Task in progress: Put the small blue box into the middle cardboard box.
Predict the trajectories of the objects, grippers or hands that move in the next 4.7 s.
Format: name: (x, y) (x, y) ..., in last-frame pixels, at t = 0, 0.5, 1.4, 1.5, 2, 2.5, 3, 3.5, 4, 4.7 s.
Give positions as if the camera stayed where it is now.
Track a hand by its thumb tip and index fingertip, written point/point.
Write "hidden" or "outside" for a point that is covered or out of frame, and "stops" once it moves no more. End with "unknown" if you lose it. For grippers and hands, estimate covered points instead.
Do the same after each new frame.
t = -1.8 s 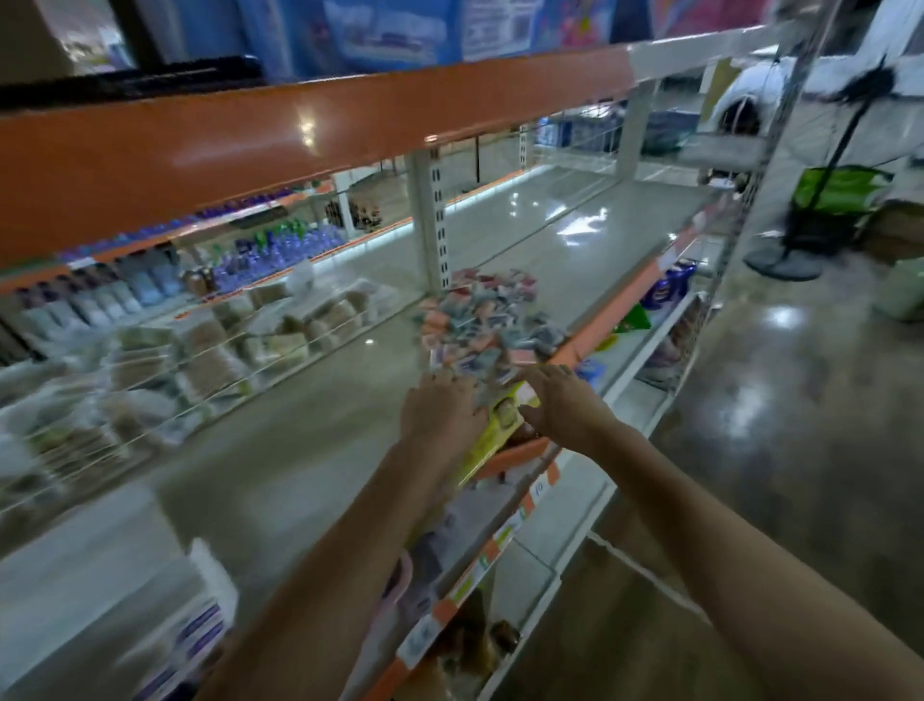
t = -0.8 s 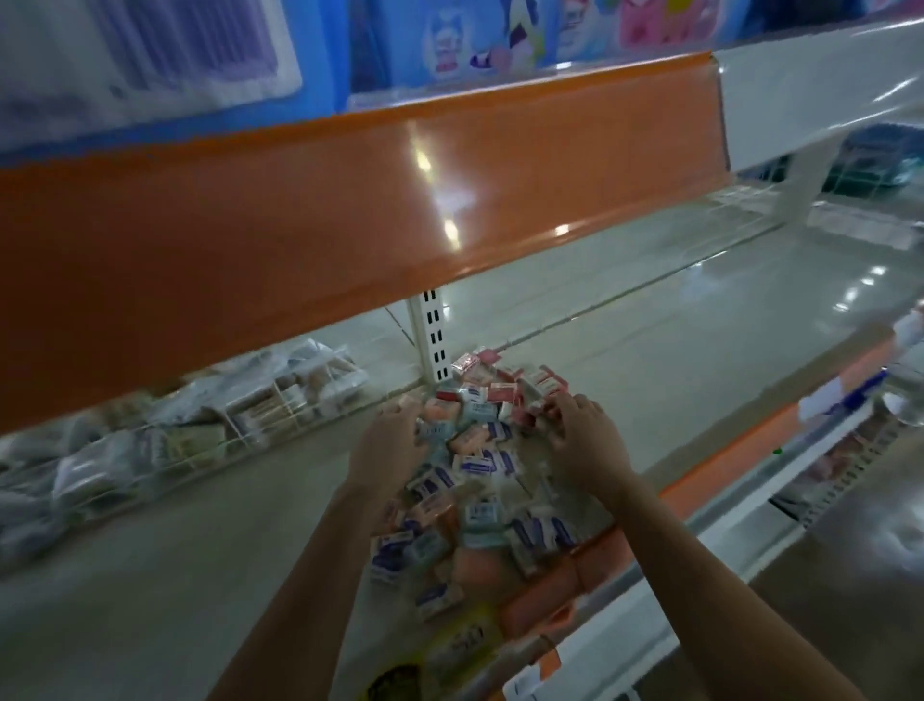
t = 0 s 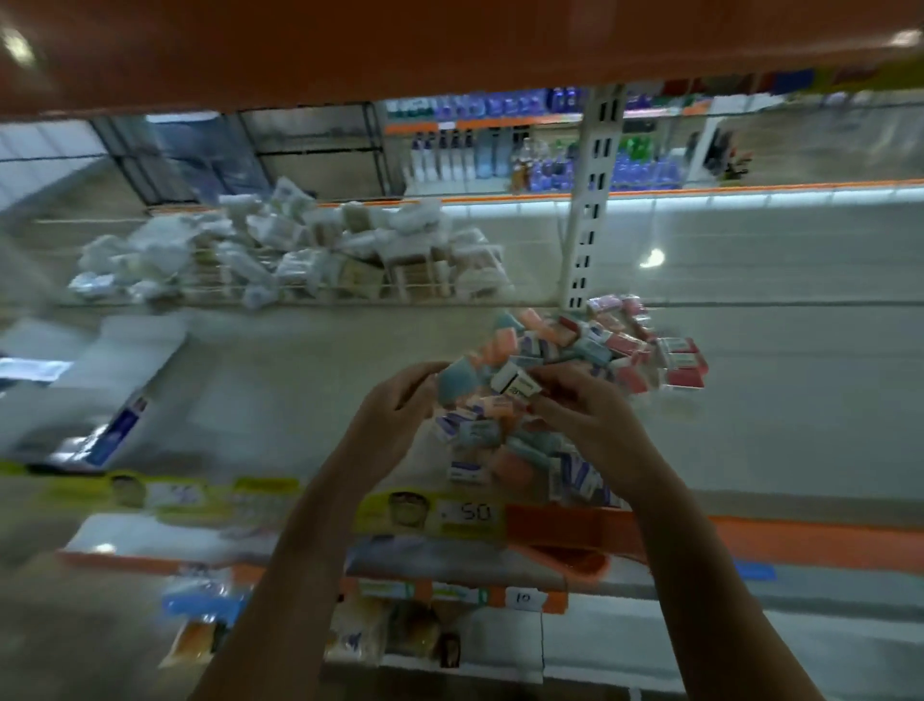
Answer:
small light blue box: (458, 380) (66, 489) outside outside outside outside outside outside outside hidden
small red and white box: (515, 383) (86, 508) outside outside outside outside stops
left hand: (431, 375)/(460, 370) (50, 508)/(55, 472) outside outside outside outside outside (0, 380)/(13, 347) outside/(4, 356) outside
right hand: (523, 401)/(510, 379) (148, 504)/(102, 480) outside outside outside outside outside (22, 387)/(62, 383) (19, 390)/(52, 388) (26, 392)/(59, 387)

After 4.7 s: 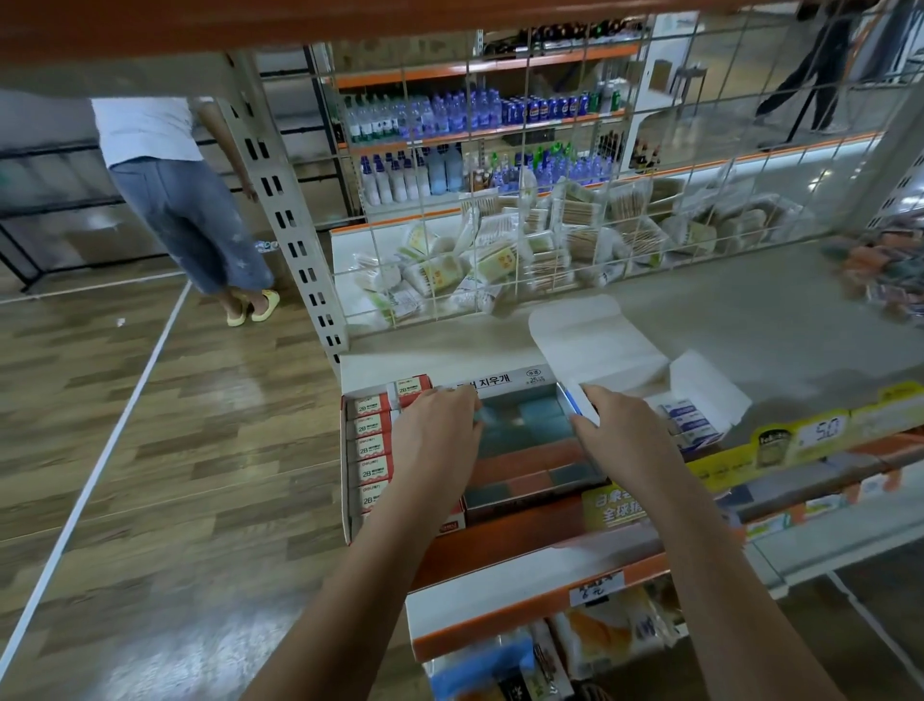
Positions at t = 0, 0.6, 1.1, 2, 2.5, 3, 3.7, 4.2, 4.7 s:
small light blue box: hidden hidden hidden (496, 385) (515, 407) hidden hidden hidden hidden
left hand: (478, 401)/(475, 389) (495, 403)/(501, 391) (489, 419)/(498, 401) (509, 402)/(491, 378) (521, 414)/(526, 372) (519, 403)/(525, 372) (523, 404)/(528, 383) (513, 400)/(523, 389) (516, 405)/(530, 388)

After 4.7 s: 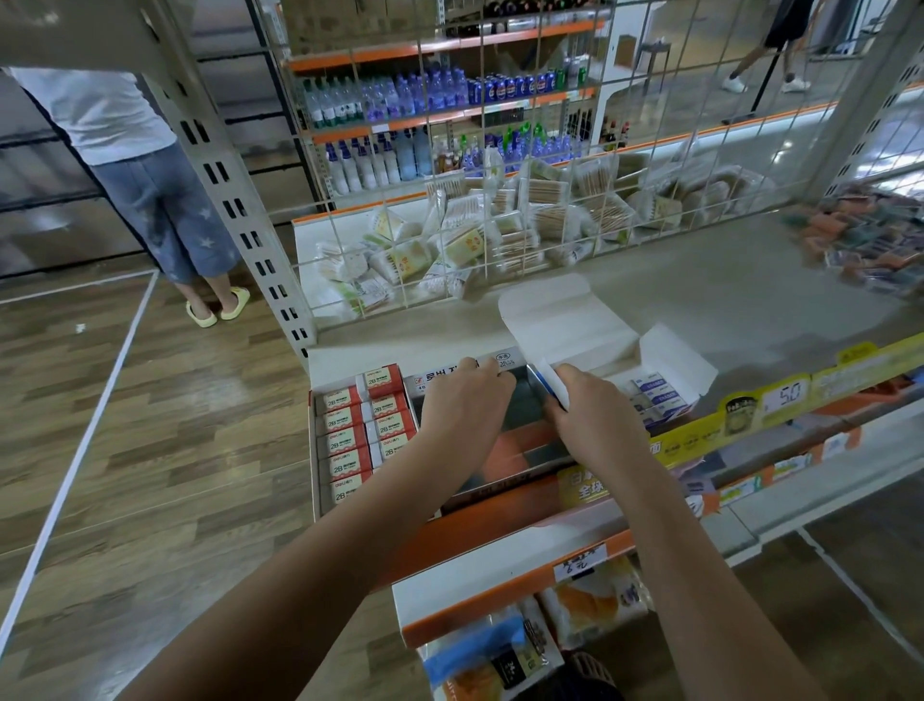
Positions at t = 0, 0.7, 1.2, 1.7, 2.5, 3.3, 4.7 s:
small light blue box: hidden hidden (461, 371) (455, 394) hidden hidden hidden
left hand: (487, 389)/(501, 371) (479, 391)/(482, 362) (463, 372)/(472, 336) (477, 408)/(466, 372) (483, 392)/(476, 371) (459, 395)/(473, 387) (871, 324)/(835, 287)
right hand: (542, 385)/(550, 375) (543, 389)/(549, 380) (544, 387)/(551, 381) (546, 388)/(549, 376) (545, 389)/(549, 374) (543, 388)/(544, 372) (870, 319)/(868, 278)

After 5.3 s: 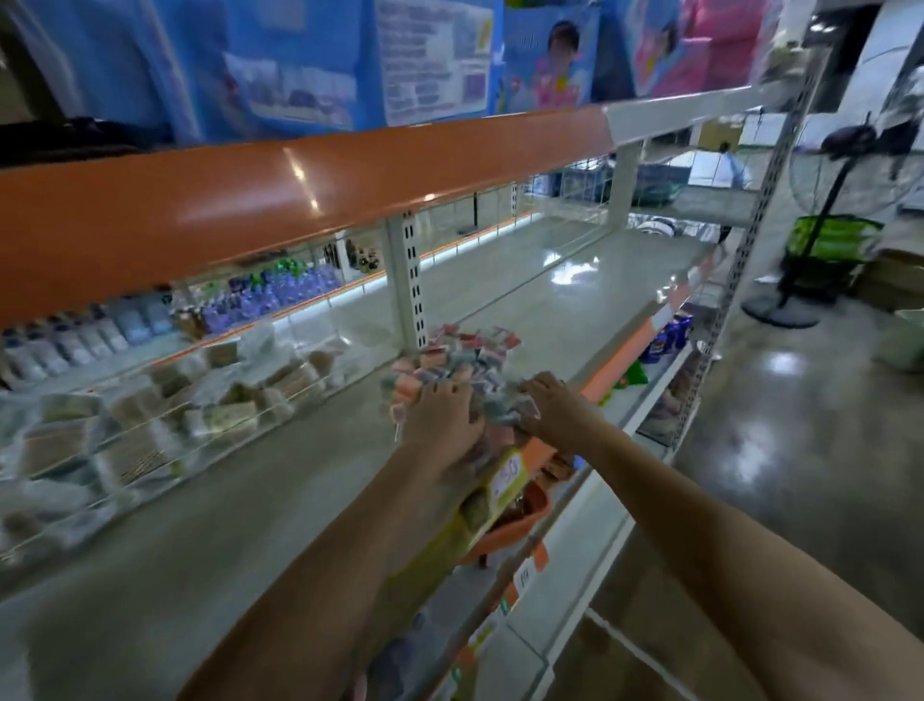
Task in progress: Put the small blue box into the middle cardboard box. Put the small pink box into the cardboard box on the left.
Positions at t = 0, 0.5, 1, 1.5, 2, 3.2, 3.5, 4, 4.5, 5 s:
small white box with dark blue stripe: hidden hidden (467, 392) (338, 550) outside outside outside outside outside hidden
small white box with dark blue stripe: hidden hidden (498, 370) (384, 504) outside outside outside outside outside hidden
left hand: (480, 412)/(471, 376) (457, 385)/(458, 374) (462, 399)/(450, 385) (333, 576)/(327, 556) outside outside outside outside outside (237, 610)/(225, 562)
right hand: (519, 415)/(518, 386) (489, 377)/(493, 371) (498, 377)/(489, 365) (390, 507)/(364, 498) outside outside outside outside outside (282, 584)/(286, 528)

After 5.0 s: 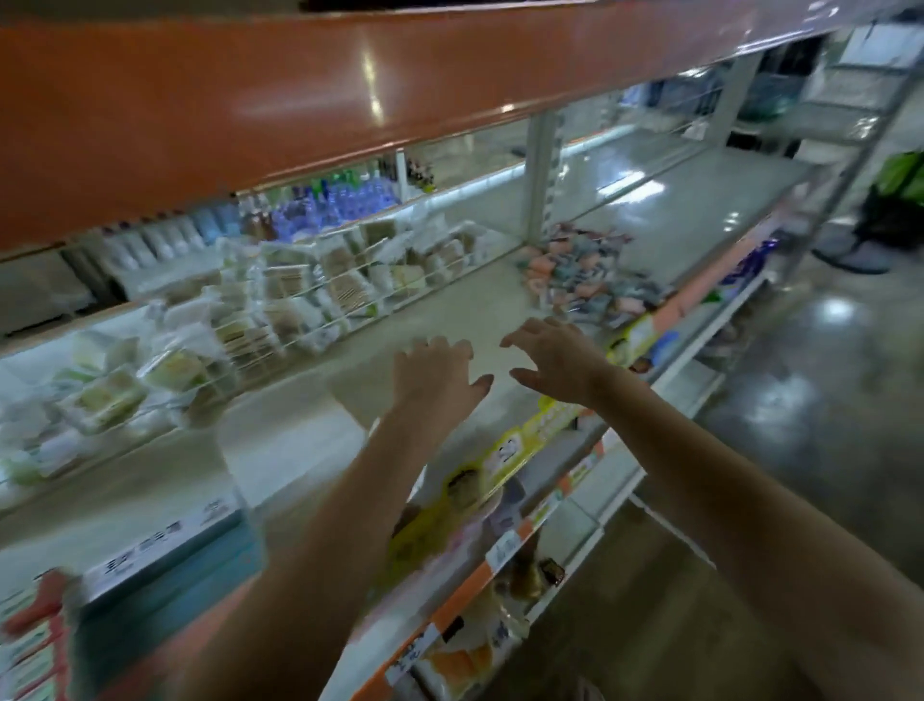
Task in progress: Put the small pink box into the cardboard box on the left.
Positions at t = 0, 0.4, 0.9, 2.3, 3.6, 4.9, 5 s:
small pink box: hidden hidden hidden (601, 293) (135, 671) outside outside
small red and white box: hidden hidden hidden (575, 306) (210, 545) outside outside
left hand: (491, 373)/(466, 351) (626, 315)/(596, 295) (589, 250)/(577, 242) (595, 297)/(598, 283) (159, 681)/(111, 656) outside outside
right hand: (508, 368)/(500, 337) (641, 321)/(635, 295) (634, 267)/(628, 248) (604, 278)/(594, 289) (219, 578)/(186, 550) outside outside

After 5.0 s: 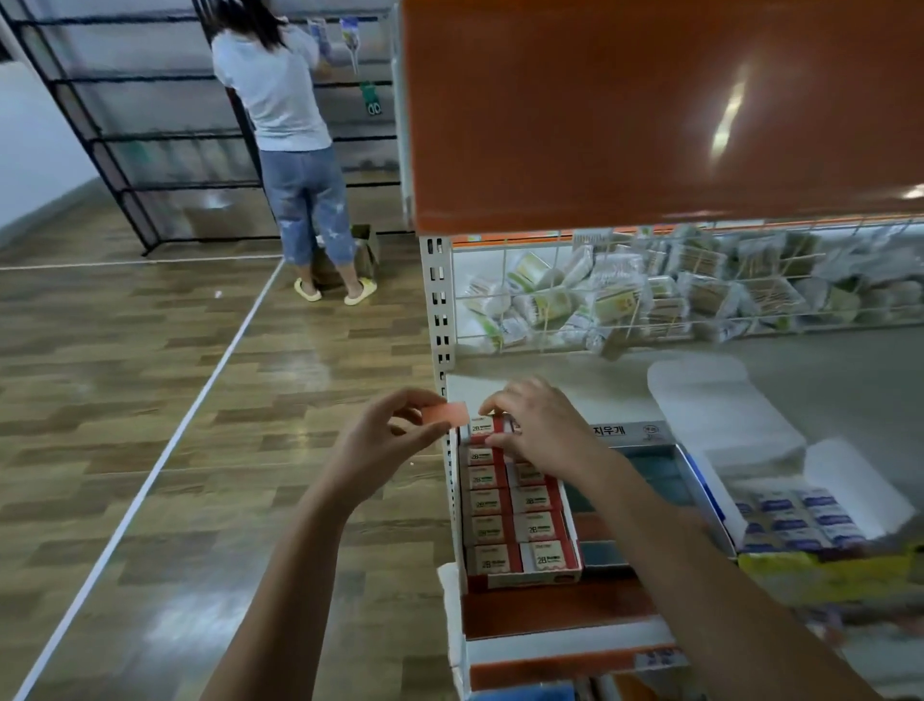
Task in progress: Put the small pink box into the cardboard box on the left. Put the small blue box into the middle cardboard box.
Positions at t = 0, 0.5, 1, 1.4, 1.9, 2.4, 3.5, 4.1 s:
small pink box: (445, 415) (602, 432) (659, 466) hidden hidden hidden hidden hidden
left hand: (447, 426)/(449, 403) (606, 438)/(609, 412) (674, 455)/(654, 436) (671, 452)/(654, 437) (880, 394)/(843, 382) outside outside outside
right hand: (479, 432)/(474, 400) (655, 414)/(653, 398) (701, 465)/(706, 475) (705, 463)/(711, 475) outside outside outside outside

